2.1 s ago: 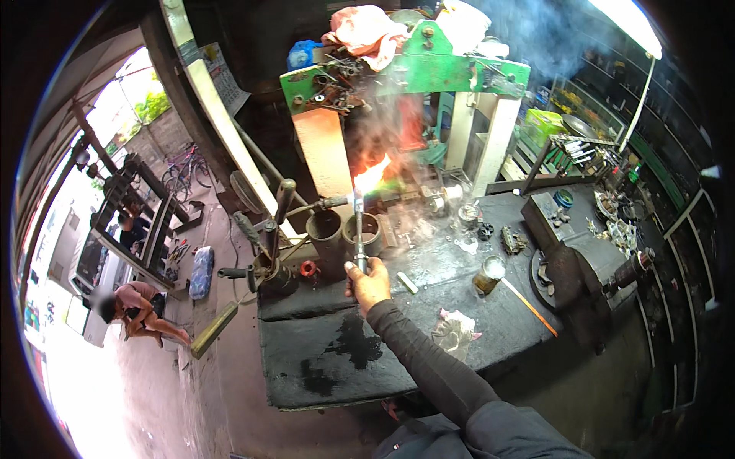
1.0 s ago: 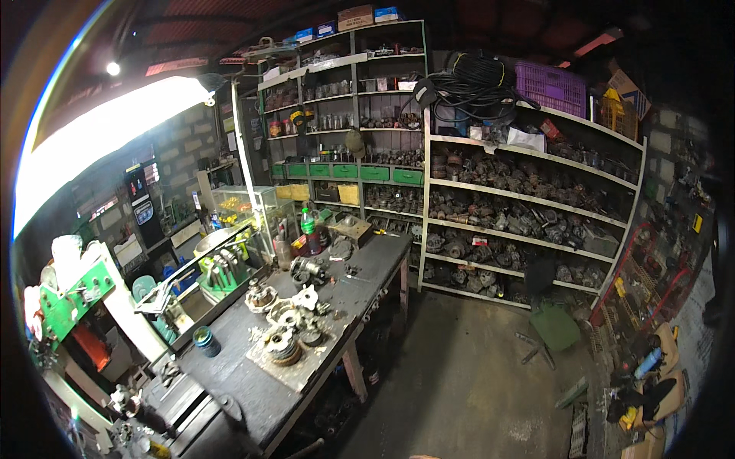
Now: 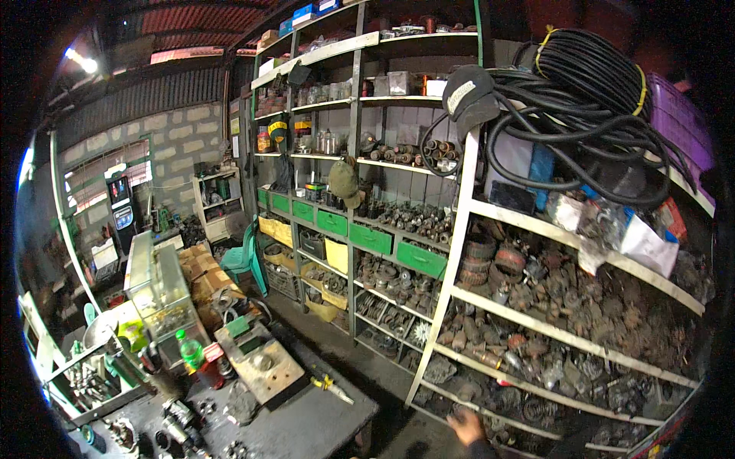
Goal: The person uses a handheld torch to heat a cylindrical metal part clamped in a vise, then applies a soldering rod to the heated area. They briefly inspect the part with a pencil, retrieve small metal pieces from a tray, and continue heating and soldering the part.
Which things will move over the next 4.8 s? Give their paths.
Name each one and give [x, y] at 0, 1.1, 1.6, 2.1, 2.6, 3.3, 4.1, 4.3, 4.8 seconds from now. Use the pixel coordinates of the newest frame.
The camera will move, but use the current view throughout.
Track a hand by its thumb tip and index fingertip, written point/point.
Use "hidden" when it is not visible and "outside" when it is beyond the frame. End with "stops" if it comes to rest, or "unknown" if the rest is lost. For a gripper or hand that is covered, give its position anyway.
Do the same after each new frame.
clear plastic tub of small parts: hidden [410, 136] [396, 121] [315, 265] [295, 437] stops
blue and red SKF box: hidden hidden hidden hidden [308, 441] [314, 445] [301, 408] [319, 387] [302, 399]
flat grey metal piece: hidden hidden hidden [352, 412] outside outside outside outside outside
left hand: outside [338, 312]/[337, 312] [341, 293]/[338, 290] [351, 408]/[349, 411] outside outside outside outside outside
right hand: [449, 420]/[457, 414] [415, 126]/[422, 117] [401, 112]/[410, 104] [336, 262]/[330, 255] [325, 437]/[318, 433] [316, 438]/[305, 443] [303, 401]/[299, 391] [315, 382]/[314, 376] [315, 417]/[312, 417]

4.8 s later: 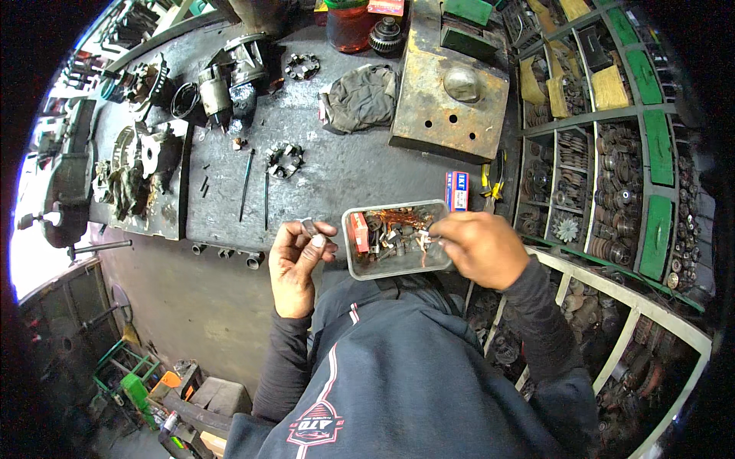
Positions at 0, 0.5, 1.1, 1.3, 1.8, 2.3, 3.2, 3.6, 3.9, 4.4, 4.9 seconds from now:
flat grey metal piece: [309, 228] [356, 237] [344, 233] [374, 246] [318, 218] [333, 219] [353, 255] [358, 248] [374, 236] [401, 251] [376, 252]
carbon brush with long copper lead: hidden hidden [426, 260] [420, 254] [333, 229] stops
carbon brush with short copper lead: hidden hidden hidden hidden hidden hidden hidden hidden [421, 246] [416, 254] [391, 268]
left hand: [320, 237]/[313, 234] [357, 248]/[354, 236] [353, 249]/[348, 239] [380, 262]/[374, 251] [317, 231]/[313, 225] [333, 225]/[332, 223] [353, 261]/[346, 254] [357, 256]/[350, 253] [374, 250]/[366, 240] [390, 251]/[383, 248] [365, 260]/[355, 255]
right hand: [448, 243]/[444, 235] [430, 247]/[431, 243] [442, 262]/[438, 245] [430, 263]/[425, 248] [474, 216]/[474, 205] [455, 227]/[457, 220] [439, 247]/[439, 245] [427, 238]/[434, 232] [420, 255]/[423, 257] [418, 256]/[420, 260] [387, 283]/[387, 261]

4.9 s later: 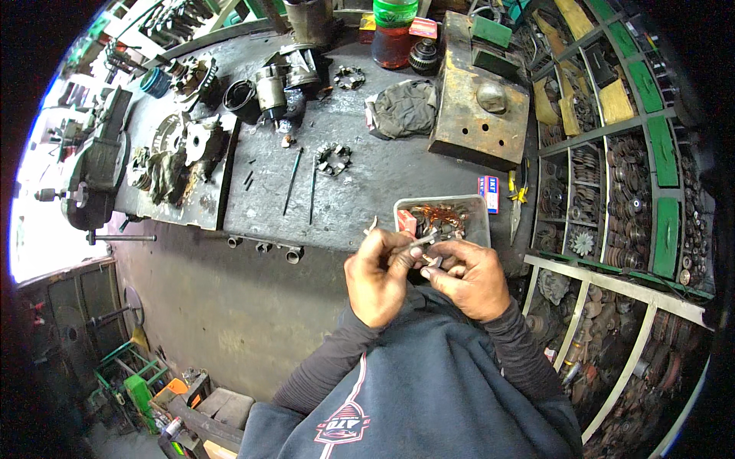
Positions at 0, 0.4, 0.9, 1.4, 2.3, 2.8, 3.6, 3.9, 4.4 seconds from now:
flat grey metal piece: [420, 242] [366, 257] [312, 246] [319, 238] [333, 244] [332, 255] [332, 225] [367, 242] [416, 268]
carbon brush with long copper lead: [371, 227] [371, 227] [381, 222] [340, 250] [349, 257] [354, 253] [344, 214] stops
carbon brush with short copper lead: [431, 262] [381, 275] [354, 267] [330, 259] [336, 254] [341, 250] [357, 222] stops
left hand: [410, 250]/[401, 245] [368, 270]/[358, 269] [314, 258]/[307, 254] [320, 249]/[314, 244] [336, 250]/[325, 243] [337, 257]/[319, 250] [332, 229]/[326, 225] [362, 249]/[349, 246] [399, 274]/[398, 271]
right hand: [428, 273]/[428, 253] [379, 290]/[382, 272] [377, 252]/[371, 224] [353, 267]/[348, 252] [362, 269]/[356, 257] [361, 266]/[370, 241] [349, 272]/[351, 249] [443, 258]/[432, 241] [454, 245]/[443, 239]

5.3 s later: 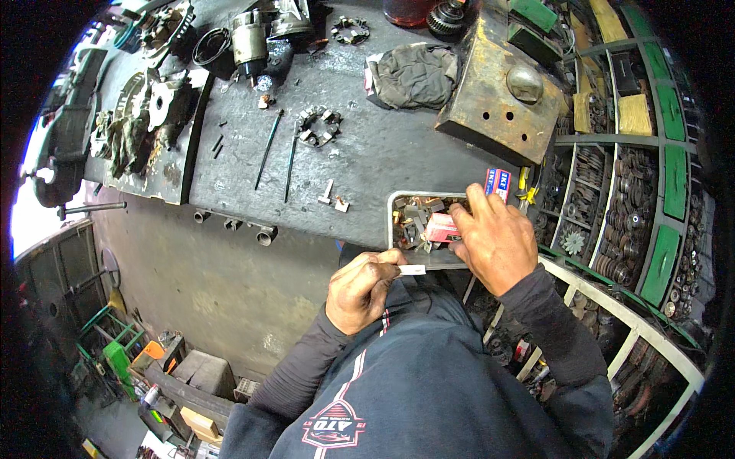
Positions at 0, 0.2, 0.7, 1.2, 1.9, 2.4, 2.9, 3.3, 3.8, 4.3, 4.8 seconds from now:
small red and white carton: [443, 227] [439, 230] [515, 265] [504, 242] [495, 222] [480, 227] [466, 233] [456, 236] [453, 245] stops
flat grey metal piece: [411, 270] [413, 268] [408, 266] [406, 279] [402, 281] [405, 280] [405, 278] [403, 280] [407, 280] [405, 283] [400, 285]
left hand: [388, 273]/[393, 271] [391, 273]/[393, 270] [384, 269]/[390, 269] [382, 283]/[387, 282] [372, 283]/[381, 282] [375, 282]/[383, 282] [377, 279]/[386, 279] [375, 279]/[383, 279] [378, 280]/[385, 281] [376, 282]/[384, 283] [372, 287]/[381, 286]
right hand: [463, 234]/[464, 223] [461, 233]/[461, 224] [485, 275]/[511, 248] [500, 258]/[511, 236] [492, 237]/[508, 211] [419, 248]/[426, 246] [457, 241]/[446, 234] [477, 248]/[471, 235] [463, 240]/[465, 230] [471, 238]/[463, 221] [473, 239]/[469, 225]

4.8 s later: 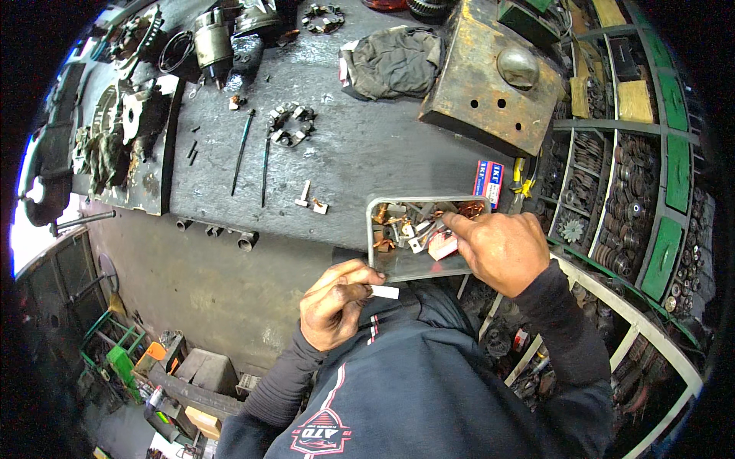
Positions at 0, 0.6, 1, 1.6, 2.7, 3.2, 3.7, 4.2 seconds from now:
right hand: [463, 239]/[458, 224] [446, 245]/[444, 229] [416, 250]/[423, 248] [444, 249]/[450, 245] [437, 250]/[442, 245] [404, 255]/[408, 246] [411, 229]/[418, 221] [437, 246]/[444, 231]

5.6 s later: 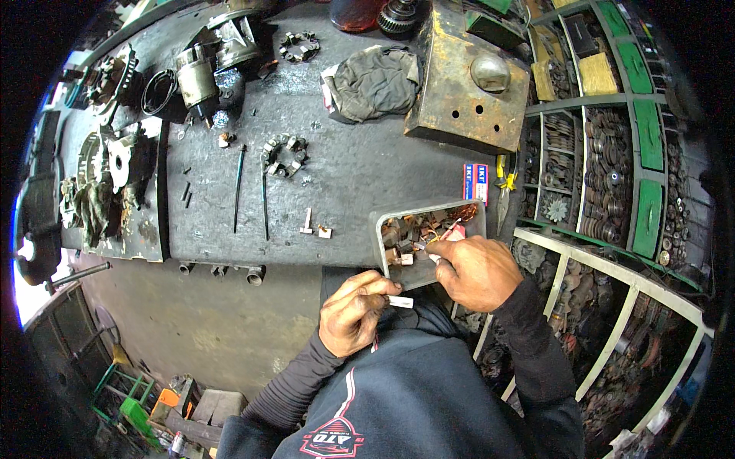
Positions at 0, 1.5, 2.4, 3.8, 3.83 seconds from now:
clear plastic tub of small parts: [428, 242] [426, 244] [424, 243] [408, 243] [414, 247]
flat grey metal piece: [400, 302] [403, 303] [400, 302] [328, 237] [328, 238]
left hand: [377, 300]/[380, 303] [377, 307]/[382, 304] [374, 306]/[379, 303] [338, 244]/[326, 246] [347, 251]/[334, 252]
right hand: [441, 268]/[436, 252] [441, 248]/[456, 238] [425, 246]/[426, 236] [512, 223]/[509, 211] [510, 222]/[509, 207]

